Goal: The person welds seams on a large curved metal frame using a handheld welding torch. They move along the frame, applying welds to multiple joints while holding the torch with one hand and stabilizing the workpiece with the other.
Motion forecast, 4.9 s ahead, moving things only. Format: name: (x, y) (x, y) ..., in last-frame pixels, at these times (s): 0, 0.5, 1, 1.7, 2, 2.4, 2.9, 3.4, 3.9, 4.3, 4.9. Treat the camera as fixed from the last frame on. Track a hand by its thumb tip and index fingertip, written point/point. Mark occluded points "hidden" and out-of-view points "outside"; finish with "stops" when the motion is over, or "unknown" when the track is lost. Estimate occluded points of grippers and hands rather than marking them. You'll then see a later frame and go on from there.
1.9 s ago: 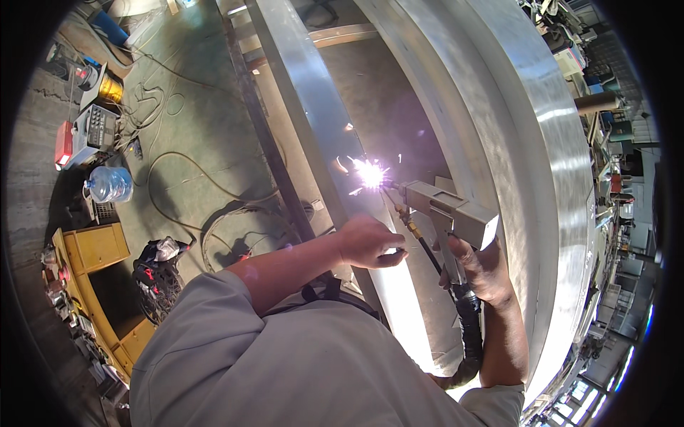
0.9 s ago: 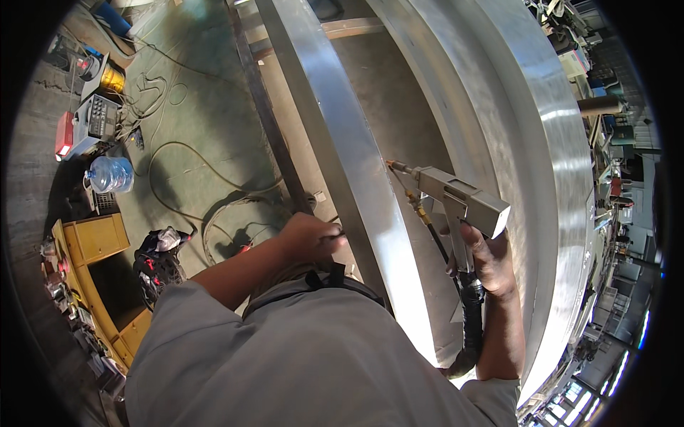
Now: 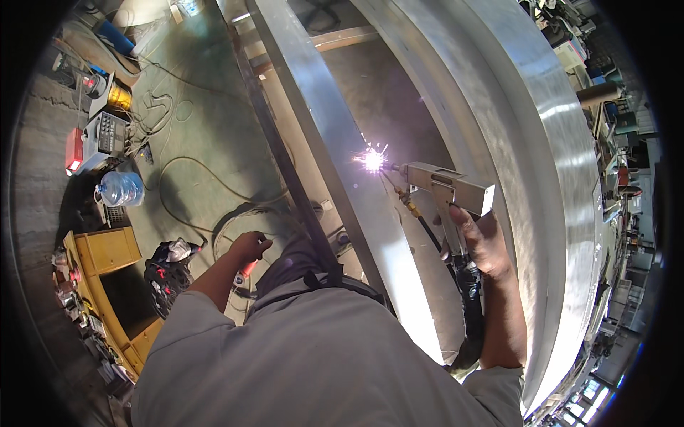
handheld laser welding torch: (448, 188) (450, 196) (454, 154) (354, 54) (345, 54) (344, 53) (344, 57) (341, 56) (341, 58) (344, 64) (344, 68)
left hand: (270, 243)/(264, 244) (267, 242)/(260, 245) (288, 198)/(286, 200) (344, 142)/(316, 125) (350, 161)/(317, 134) (349, 165)/(318, 137) (348, 166)/(318, 137) (348, 166)/(318, 136) (348, 163)/(318, 134) (344, 161)/(319, 141) (386, 214)/(400, 216)
right hand: (452, 211)/(450, 194) (457, 223)/(459, 193) (468, 181)/(452, 174) (358, 62)/(359, 90) (349, 60)/(349, 89) (345, 61)/(348, 89) (342, 68)/(348, 94) (338, 65)/(345, 96) (338, 67)/(347, 101) (342, 75)/(351, 108) (338, 78)/(349, 108)

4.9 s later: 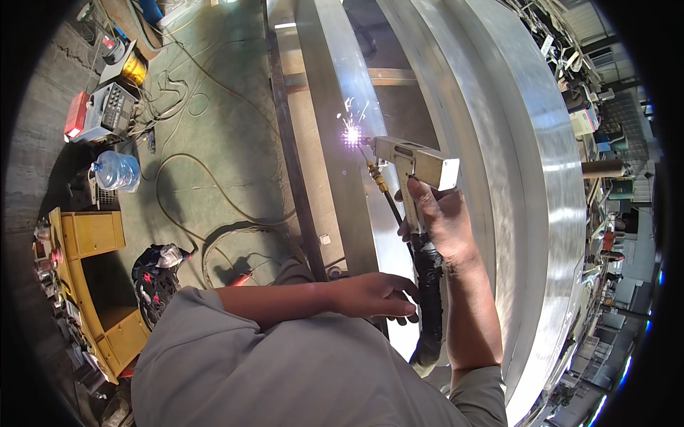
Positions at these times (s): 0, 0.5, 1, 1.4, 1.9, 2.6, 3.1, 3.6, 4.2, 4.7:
handheld laser welding torch: (414, 161) (413, 166) (417, 172) (416, 178) (418, 185) (419, 198) (441, 226) (433, 225) stops
left hand: (415, 308)/(419, 301) (429, 313)/(429, 304) (427, 320)/(426, 312) (428, 325)/(428, 319) (430, 330)/(430, 324) (427, 339)/(429, 332) (437, 362)/(434, 355) (433, 356)/(430, 349) stops
right hand: (411, 178)/(403, 199) (410, 184)/(404, 204) (411, 191)/(405, 212) (414, 196)/(405, 218) (417, 205)/(408, 223) (416, 219)/(411, 238) (440, 252)/(433, 242) (436, 248)/(423, 248) (430, 244)/(418, 245) (434, 241)/(418, 252)

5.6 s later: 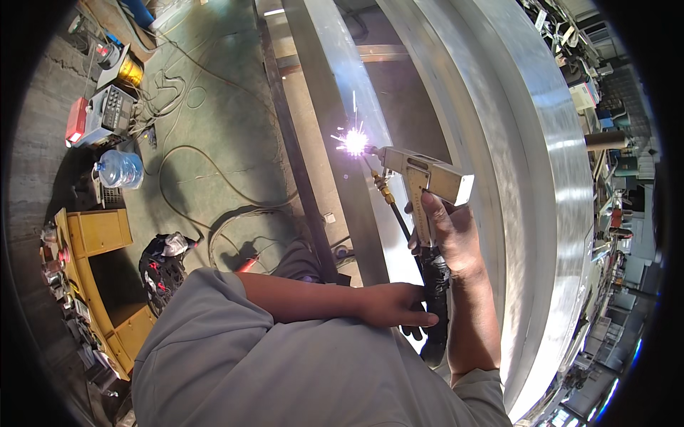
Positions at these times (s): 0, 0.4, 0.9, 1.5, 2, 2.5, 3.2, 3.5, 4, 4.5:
handheld laser welding torch: (423, 174) (424, 180) (423, 187) (425, 199) (427, 206) (427, 215) (429, 226) (430, 229) (430, 235) (431, 244)
left hand: (438, 320)/(436, 315) (436, 324)/(434, 319) (435, 329)/(430, 326) (432, 335)/(431, 332) (430, 341)/(429, 335) (429, 347)/(431, 337) (430, 352)/(432, 341) (430, 353)/(432, 343) (431, 356)/(432, 345) (430, 359)/(432, 347)
right hand: (427, 192)/(415, 203) (427, 199)/(415, 212) (425, 208)/(415, 217) (426, 221)/(416, 227) (425, 230)/(417, 231) (427, 239)/(418, 239) (426, 251)/(420, 244) (428, 255)/(421, 248) (429, 259)/(419, 260) (430, 266)/(419, 274)

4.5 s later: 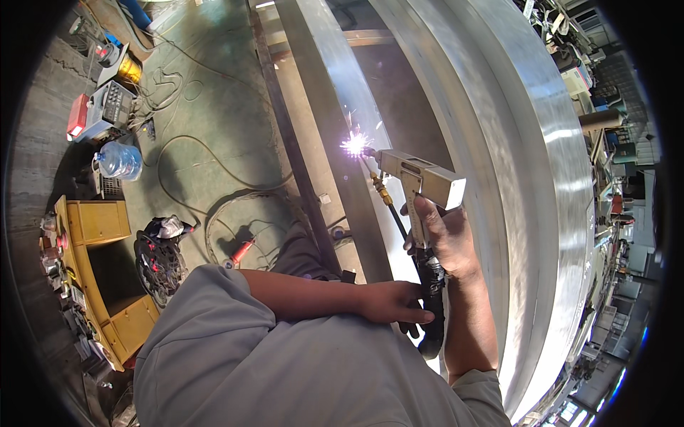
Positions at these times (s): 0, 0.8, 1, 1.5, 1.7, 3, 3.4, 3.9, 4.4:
handheld laser welding torch: (417, 177) (421, 194) (422, 196) (424, 204) (425, 207) (430, 229) (430, 235) (432, 247) (432, 257)
left hand: (432, 318)/(434, 310) (433, 329)/(431, 326) (434, 330)/(430, 328) (433, 334)/(430, 330) (434, 336)/(433, 333) (432, 350)/(430, 344) (432, 357)/(430, 356) (430, 364)/(430, 360) (428, 372)/(429, 367)
right hand: (418, 197)/(410, 215) (419, 220)/(416, 218) (421, 221)/(418, 215) (423, 224)/(416, 232) (425, 229)/(418, 237) (433, 250)/(420, 253) (429, 261)/(422, 259) (429, 274)/(421, 277) (425, 285)/(422, 280)

